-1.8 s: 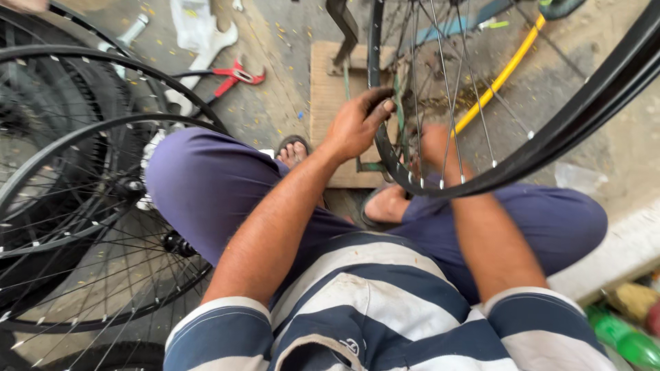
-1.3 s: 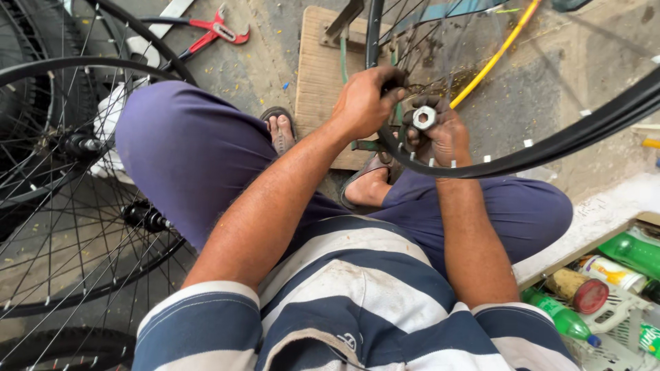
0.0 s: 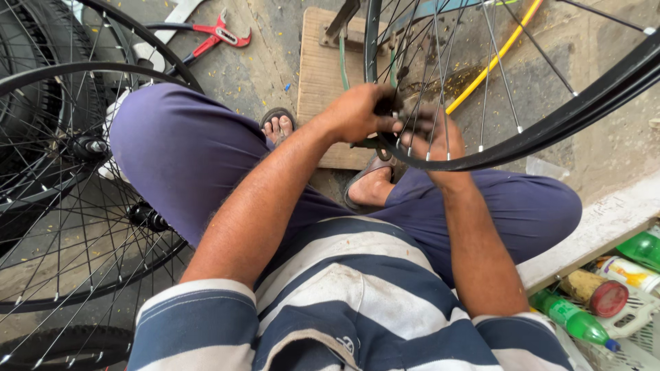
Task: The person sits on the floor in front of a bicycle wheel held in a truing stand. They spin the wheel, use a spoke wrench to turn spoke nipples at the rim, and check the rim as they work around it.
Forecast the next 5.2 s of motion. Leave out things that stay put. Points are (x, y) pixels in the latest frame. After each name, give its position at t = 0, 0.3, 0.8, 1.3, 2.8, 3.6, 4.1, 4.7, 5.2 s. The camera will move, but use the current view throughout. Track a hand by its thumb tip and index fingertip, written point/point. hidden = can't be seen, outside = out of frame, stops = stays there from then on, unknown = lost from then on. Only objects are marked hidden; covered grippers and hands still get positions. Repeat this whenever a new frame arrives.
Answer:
black spoked bicycle wheel: (490, 67) (496, 53) (502, 51) (497, 67) (498, 56) outside outside (454, 35) (536, 58)
round silver spoke wrench: (397, 117) (401, 122) (409, 130) (418, 140) (403, 126) (406, 129) (438, 130) (427, 99) (421, 83)
left hand: (401, 126)/(398, 105) (401, 115)/(386, 97) (418, 137)/(412, 117) (420, 154)/(431, 132) (396, 131)/(398, 112) (410, 139)/(412, 125) (423, 134)/(449, 113) (384, 123)/(382, 95) (485, 173)/(485, 140)
right hand: (404, 135)/(409, 115) (400, 151)/(405, 137) (413, 163)/(419, 151) (437, 170)/(440, 156) (403, 156)/(412, 142) (420, 158)/(425, 144) (456, 153)/(466, 147) (395, 113)/(397, 88) (415, 95)/(416, 74)

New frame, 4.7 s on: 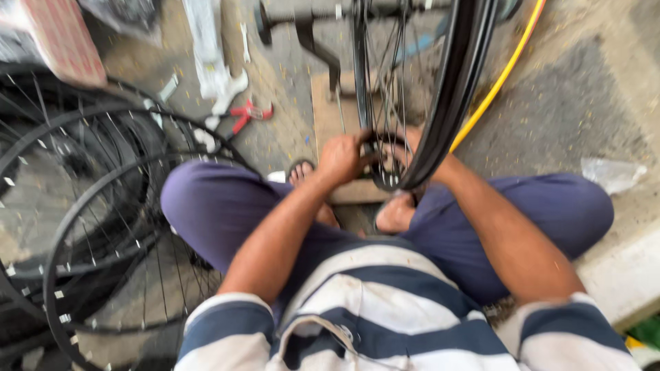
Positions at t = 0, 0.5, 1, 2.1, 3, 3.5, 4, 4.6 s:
black spoked bicycle wheel: (423, 72) (442, 90) (442, 108) (452, 101) (465, 87) (459, 88) (450, 91) (468, 85)
round silver spoke wrench: (402, 133) (407, 117) (411, 123) (423, 142) (399, 146) (413, 155) (428, 166) (406, 143)
left hand: (379, 158)/(373, 135) (427, 193)/(416, 165) (386, 196)/(387, 172) (396, 192)/(391, 173) (403, 128)/(379, 95) (408, 133)/(381, 93) (420, 127)/(396, 93) (394, 123)/(391, 115)
right hand: (383, 148)/(383, 127) (403, 129)/(402, 110) (410, 132)/(411, 115) (418, 135)/(416, 126) (397, 145)/(397, 134) (403, 130)/(405, 125) (432, 163)/(422, 150) (412, 150)/(405, 133)

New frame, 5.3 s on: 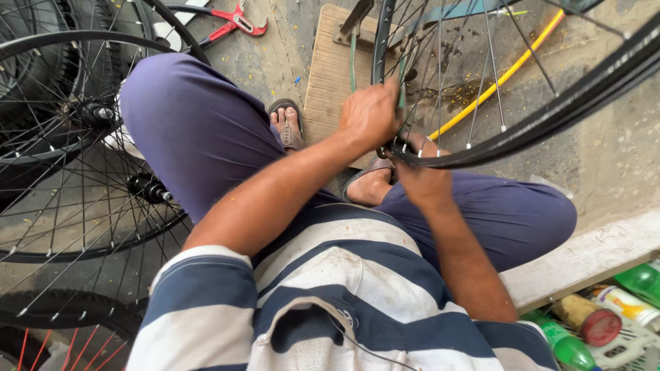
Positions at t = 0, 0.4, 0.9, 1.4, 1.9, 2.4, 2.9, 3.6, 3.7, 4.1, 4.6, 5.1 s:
black spoked bicycle wheel: (495, 67) (507, 51) (507, 51) (508, 48) (499, 65) (496, 67) (506, 48) (516, 49) (510, 57) (502, 71) stops
round silver spoke wrench: (407, 123) (405, 129) (409, 137) (409, 138) (389, 108) (395, 123) (418, 139) (429, 106) (430, 103) (403, 114) (398, 119) (397, 112)
left hand: (406, 112)/(392, 93) (410, 138)/(408, 122) (409, 139)/(416, 125) (411, 141)/(422, 128) (395, 116)/(394, 94) (401, 130)/(391, 108) (408, 147)/(429, 129) (439, 98)/(432, 87) (429, 97)/(420, 87) (411, 89)/(404, 79) (401, 131)/(409, 105) (401, 97)/(398, 82)
right hand: (395, 152)/(405, 136) (412, 163)/(418, 150) (421, 166)/(429, 155) (427, 166)/(434, 153) (421, 165)/(432, 152) (424, 163)/(437, 151) (485, 158)/(500, 140) (414, 102)/(416, 81) (422, 110)/(427, 85) (404, 126)/(406, 96) (409, 132)/(418, 107) (401, 108)/(403, 96)

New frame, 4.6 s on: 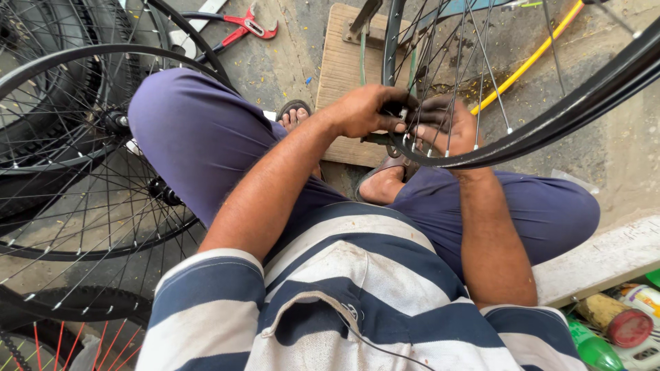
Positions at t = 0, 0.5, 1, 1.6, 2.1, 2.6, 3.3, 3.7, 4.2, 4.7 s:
black spoked bicycle wheel: (505, 67) (506, 69) (508, 71) (477, 81) (496, 81) (477, 83) (509, 61) (509, 61) (507, 67) (515, 53)
round silver spoke wrench: (404, 116) (403, 109) (408, 117) (418, 101) (426, 87) (423, 97) (417, 117) (414, 118) (420, 121) hidden
left hand: (407, 128)/(414, 103) (406, 95)/(403, 80) (417, 92)/(409, 83) (406, 111)/(393, 94) (440, 173)/(444, 148) (397, 168)/(406, 144) (423, 90)/(418, 74) (417, 95)/(415, 79) (422, 122)/(414, 107) (420, 116)/(406, 94)
right hand: (415, 129)/(424, 104) (408, 106)/(409, 94) (413, 122)/(415, 102) (414, 120)/(409, 101) (432, 93)/(442, 83) (431, 101)/(437, 90) (424, 121)/(419, 101) (419, 120)/(416, 103) (422, 132)/(434, 112) (422, 128)/(426, 111)

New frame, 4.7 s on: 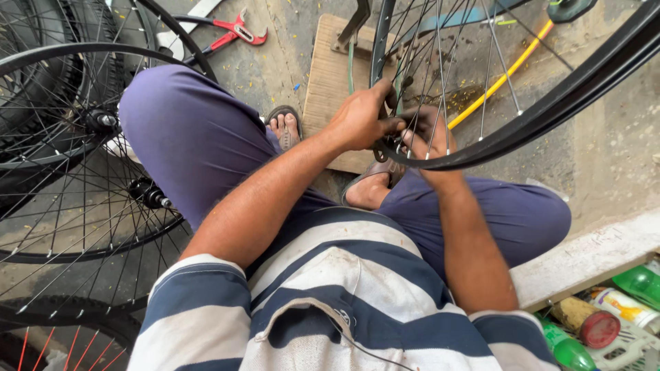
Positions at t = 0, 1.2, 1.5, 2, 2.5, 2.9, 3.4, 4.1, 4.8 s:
black spoked bicycle wheel: (490, 67) (489, 77) (493, 73) (494, 66) (491, 70) (491, 75) (473, 11) outside (384, 62)
round silver spoke wrench: hidden hidden (407, 139) (429, 146) (396, 131) (395, 124) hidden hidden hidden
left hand: (403, 123)/(390, 101) (413, 101)/(398, 70) (426, 108)/(407, 83) (444, 104)/(423, 90) (407, 87)/(401, 81) (401, 99)/(398, 89) (386, 120)/(374, 101) (381, 142)/(386, 129) (357, 114)/(363, 103)
right hand: (405, 134)/(409, 118) (385, 116)/(393, 106) (422, 133)/(418, 105) (448, 146)/(424, 106) (401, 132)/(398, 113) (397, 130)/(396, 115) (410, 147)/(421, 134) (508, 156)/(508, 98) (388, 162)/(394, 141)

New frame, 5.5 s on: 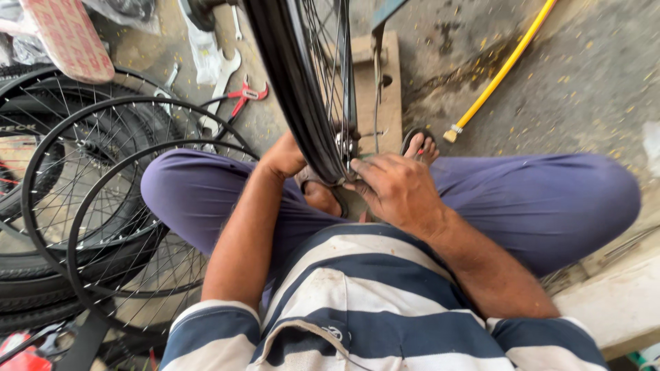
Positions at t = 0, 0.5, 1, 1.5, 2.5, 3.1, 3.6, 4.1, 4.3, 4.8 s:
black spoked bicycle wheel: (309, 72) outside outside (362, 4) (384, 82) (390, 85) (421, 52) (428, 48) (428, 50) (439, 41)
round silver spoke wrench: (345, 144) (347, 137) (346, 142) (359, 124) (382, 93) (376, 95) (371, 125) (361, 127) stops
left hand: (332, 149)/(342, 129) (343, 140)/(360, 127) (350, 146)/(359, 128) (353, 139)/(349, 118) (344, 187)/(338, 162) (344, 185)/(338, 162) (351, 96)/(350, 84) (361, 109)/(366, 91) (359, 107)/(365, 92) (352, 86)/(354, 66)
right hand: (353, 187)/(353, 162) (355, 175)/(362, 163) (346, 175)/(350, 155) (358, 130)/(364, 119) (378, 105)/(385, 80) (371, 108)/(377, 83) (378, 137)/(372, 107) (356, 141)/(364, 119) (361, 136)/(368, 121) (371, 132)/(362, 115)

